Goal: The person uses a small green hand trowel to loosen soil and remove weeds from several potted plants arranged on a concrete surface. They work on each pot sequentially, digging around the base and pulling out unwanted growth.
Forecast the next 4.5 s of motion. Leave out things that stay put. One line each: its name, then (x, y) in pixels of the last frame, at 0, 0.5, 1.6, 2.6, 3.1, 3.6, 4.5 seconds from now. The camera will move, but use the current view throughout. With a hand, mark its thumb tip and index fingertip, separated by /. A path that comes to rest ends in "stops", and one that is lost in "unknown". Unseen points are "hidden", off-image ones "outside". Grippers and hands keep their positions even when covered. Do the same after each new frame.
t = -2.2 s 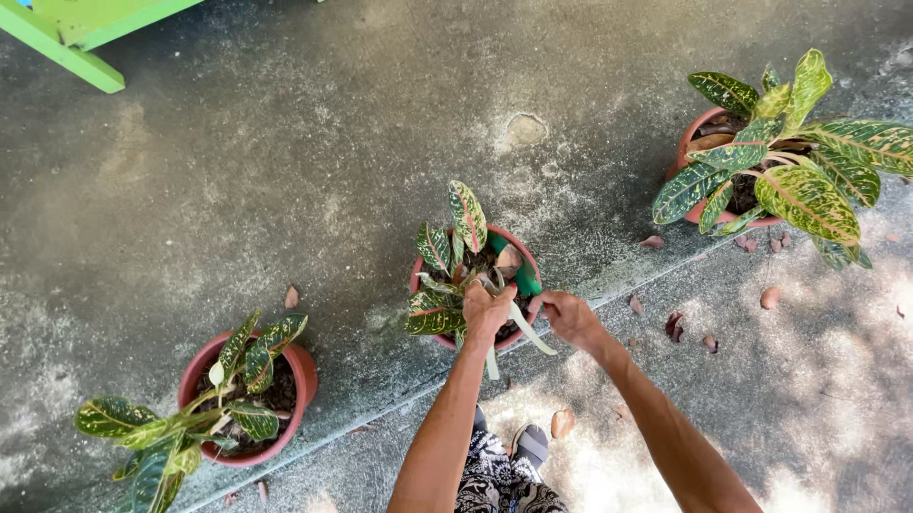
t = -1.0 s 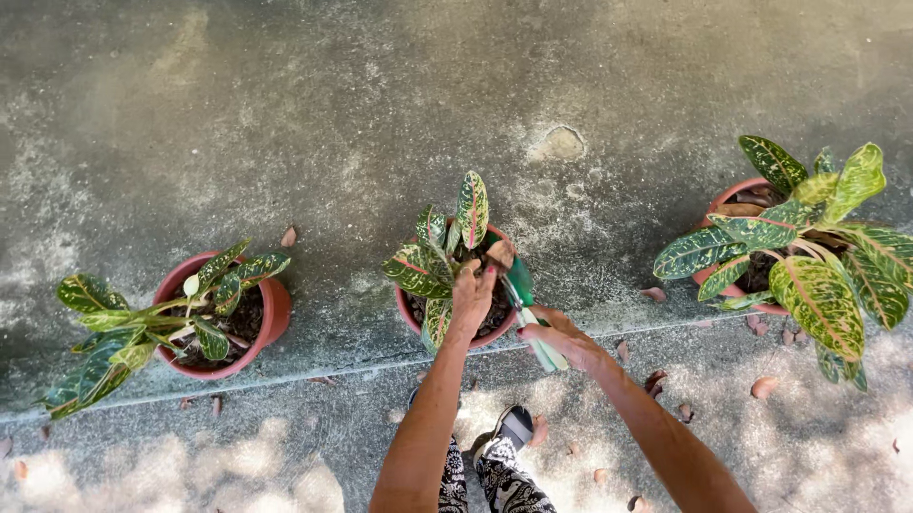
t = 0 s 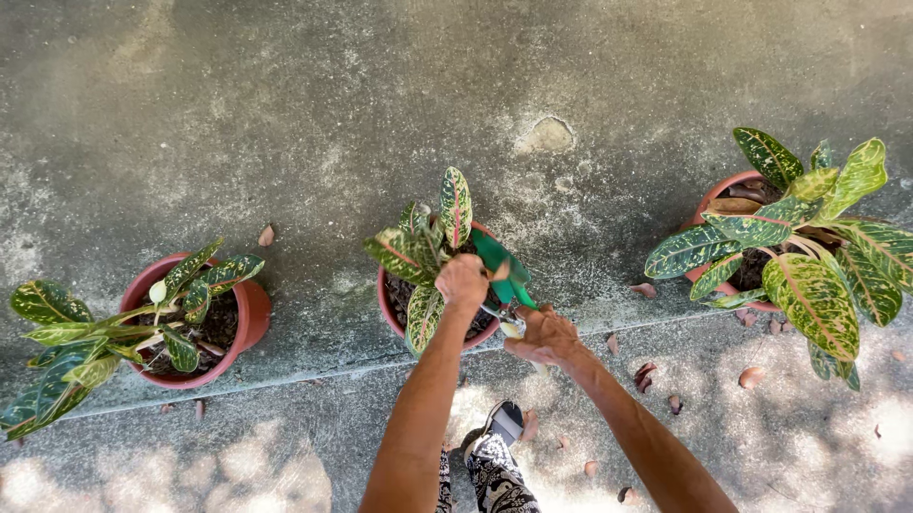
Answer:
white-handled pruning shears: (512, 328) (510, 323) (498, 334) (483, 326) (464, 330) (495, 309) (501, 311)
large dry brown leaf: (499, 271) hidden hidden hidden (444, 315) (477, 327) (530, 331)
left hand: (492, 277)/(479, 271) (464, 256)/(462, 254) (429, 279)/(427, 276) (448, 300)/(423, 284) (426, 303)/(414, 287) (457, 333)/(451, 323) (442, 280)/(449, 270)
right hand: (515, 346)/(516, 316) (507, 336)/(515, 312) (504, 354)/(504, 320) (481, 345)/(486, 311) (448, 349)/(467, 315) (482, 317)/(494, 294) (492, 327)/(499, 306)

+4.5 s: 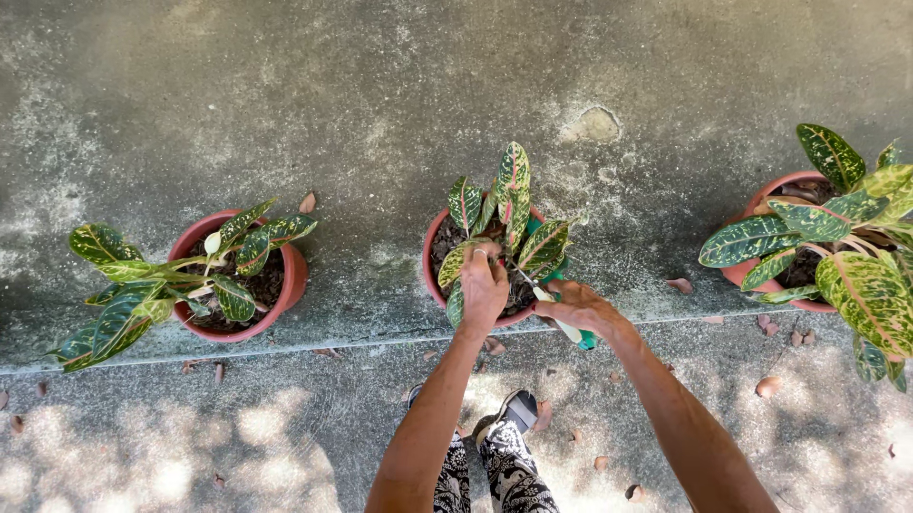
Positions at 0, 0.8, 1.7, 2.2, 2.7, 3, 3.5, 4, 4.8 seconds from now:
green hand trowel: (562, 285) (562, 285) (562, 285) (575, 274) (567, 236) (602, 252) (559, 262) (572, 258) (557, 250)
white-handled pruning shears: (546, 299) (581, 296) (582, 317) (551, 332) (541, 294) (514, 285) (529, 278) (509, 281) (503, 288)
left hand: (490, 265)/(497, 255) (555, 275)/(572, 282) (559, 271)/(569, 285) (560, 306)/(566, 305) (558, 270)/(552, 267) (516, 257)/(513, 252) (534, 251)/(516, 221) (517, 256)/(504, 245) (506, 261)/(474, 246)
right hand: (539, 314)/(543, 295) (584, 310)/(566, 313) (575, 319)/(561, 306) (593, 302)/(588, 288) (609, 280)/(600, 252) (644, 291)/(635, 263) (590, 293)/(580, 267) (611, 298)/(604, 271) (613, 282)/(591, 259)

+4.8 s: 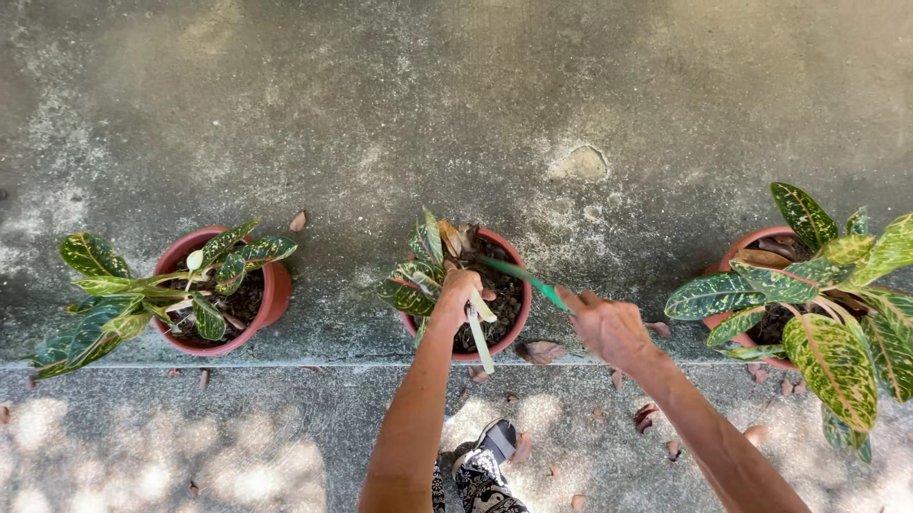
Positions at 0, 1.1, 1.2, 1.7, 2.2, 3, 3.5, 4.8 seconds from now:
green hand trowel: (525, 278) (510, 280) (507, 296) (509, 303) (505, 305) (525, 321) (520, 347) (434, 373)
white-handled pruning shears: (475, 311) (472, 326) (472, 327) (471, 328) (480, 338) (461, 378) (441, 385) (401, 352)
left hand: (478, 284)/(450, 267) (471, 305)/(440, 277) (470, 305)/(440, 277) (473, 303)/(440, 275) (487, 311)/(457, 264) (467, 355)/(461, 346) (460, 351)/(457, 345) (411, 333)/(407, 326)
right hand: (578, 314)/(557, 290) (553, 305)/(534, 284) (554, 320)/(536, 296) (545, 337)/(541, 306) (544, 337)/(540, 312) (552, 338)/(555, 314) (586, 341)/(577, 323) (497, 387)/(496, 368)

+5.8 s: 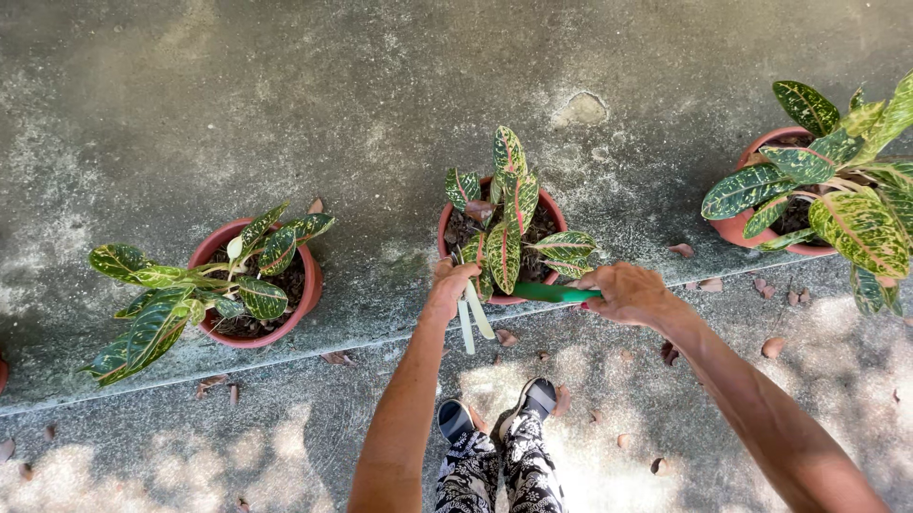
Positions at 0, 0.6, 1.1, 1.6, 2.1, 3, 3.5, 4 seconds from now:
green hand trowel: (542, 292) (553, 278) (546, 224) (486, 161) (461, 204) (482, 178) (493, 195) (463, 207)
white-handled pruning shears: (468, 301) (464, 302) (467, 282) (502, 260) (520, 278) (522, 267) (520, 268) (510, 277)
left hand: (478, 271)/(466, 266) (473, 265)/(466, 270) (470, 252)/(453, 232) (501, 237)/(484, 212) (528, 246)/(511, 228) (526, 255)/(511, 223) (525, 255)/(511, 222) (533, 260)/(513, 241)
right hand: (587, 308)/(577, 292) (589, 286)/(584, 282) (609, 241)/(611, 217) (550, 176)/(522, 155) (500, 211)/(496, 205) (542, 180)/(511, 167) (552, 202)/(521, 184) (511, 200)/(490, 189)

